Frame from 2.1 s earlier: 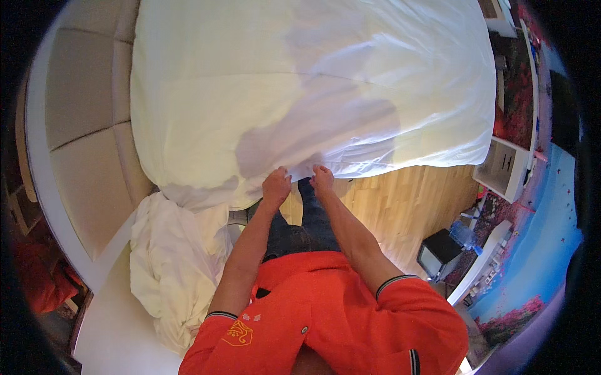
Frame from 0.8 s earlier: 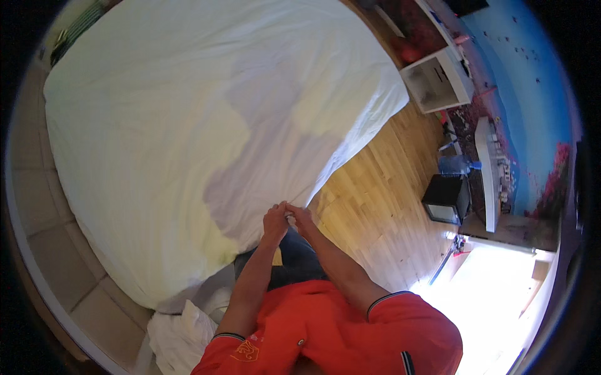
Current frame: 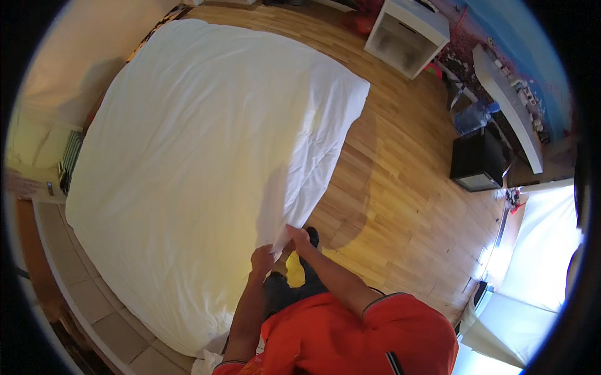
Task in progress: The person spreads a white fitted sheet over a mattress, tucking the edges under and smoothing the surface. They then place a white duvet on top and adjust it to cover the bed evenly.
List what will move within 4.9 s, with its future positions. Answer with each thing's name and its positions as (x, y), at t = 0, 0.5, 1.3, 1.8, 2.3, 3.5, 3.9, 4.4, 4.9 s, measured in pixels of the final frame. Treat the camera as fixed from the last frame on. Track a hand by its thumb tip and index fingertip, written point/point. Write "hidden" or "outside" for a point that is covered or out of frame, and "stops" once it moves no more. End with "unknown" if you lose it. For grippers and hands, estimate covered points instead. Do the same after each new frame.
white bed sheet: (202, 169) (212, 153) (256, 135) (278, 128) (299, 113) (268, 128) (255, 115) (260, 106) (233, 135)
left hand: (275, 253)/(273, 246) (297, 230)/(289, 211) (307, 221)/(306, 203) (306, 216)/(305, 207) (321, 194)/(322, 184) (332, 170)/(340, 172) (340, 169)/(343, 165) (348, 152)/(346, 149) (359, 151)/(361, 153)
right hand: (289, 223)/(286, 225) (295, 211)/(294, 211) (320, 195)/(319, 196) (333, 178)/(330, 179) (347, 168)/(345, 169) (353, 156)/(345, 162) (361, 139)/(354, 144) (369, 114)/(362, 117) (379, 108)/(376, 112)

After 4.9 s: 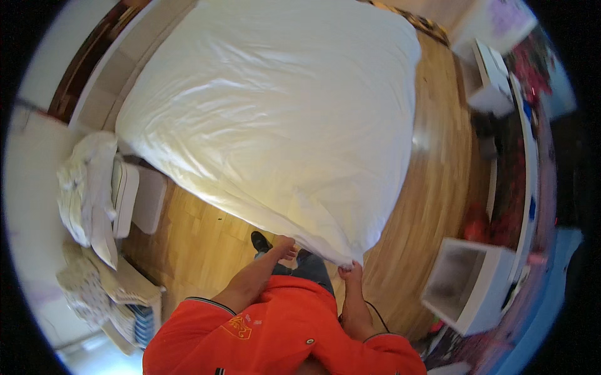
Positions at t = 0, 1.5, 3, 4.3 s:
white bed sheet: (282, 117) (209, 80) stops
left hand: (295, 243)/(296, 245) (93, 206)/(88, 206) (72, 202)/(62, 205) (70, 217)/(73, 226)
right hand: (352, 259)/(349, 257) (100, 173)/(102, 175) (73, 184)/(72, 178) (83, 186)/(79, 177)

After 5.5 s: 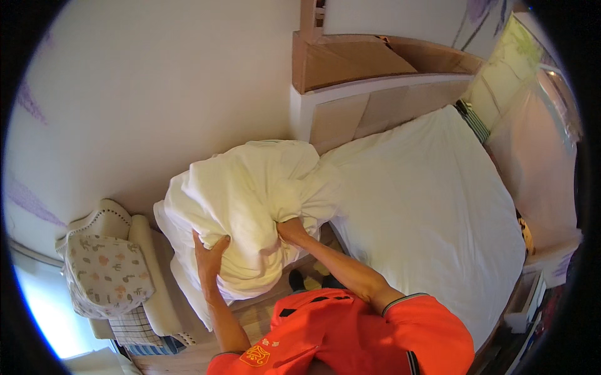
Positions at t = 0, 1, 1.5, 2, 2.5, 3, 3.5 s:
crumpled white duvet: (246, 206) (510, 182) (450, 229) (449, 228) (455, 230) (452, 234) (468, 236)
left hand: (223, 239)/(202, 230) (472, 161)/(461, 141) (391, 213)/(389, 205) (408, 229)/(402, 221) (417, 254)/(423, 240) (417, 254)/(415, 255) (411, 238)/(415, 222)
right hand: (272, 219)/(276, 206) (506, 210)/(509, 204) (446, 273)/(445, 276) (430, 263)/(426, 266) (429, 256)/(425, 257) (430, 267)/(425, 270) (442, 255)/(439, 258)

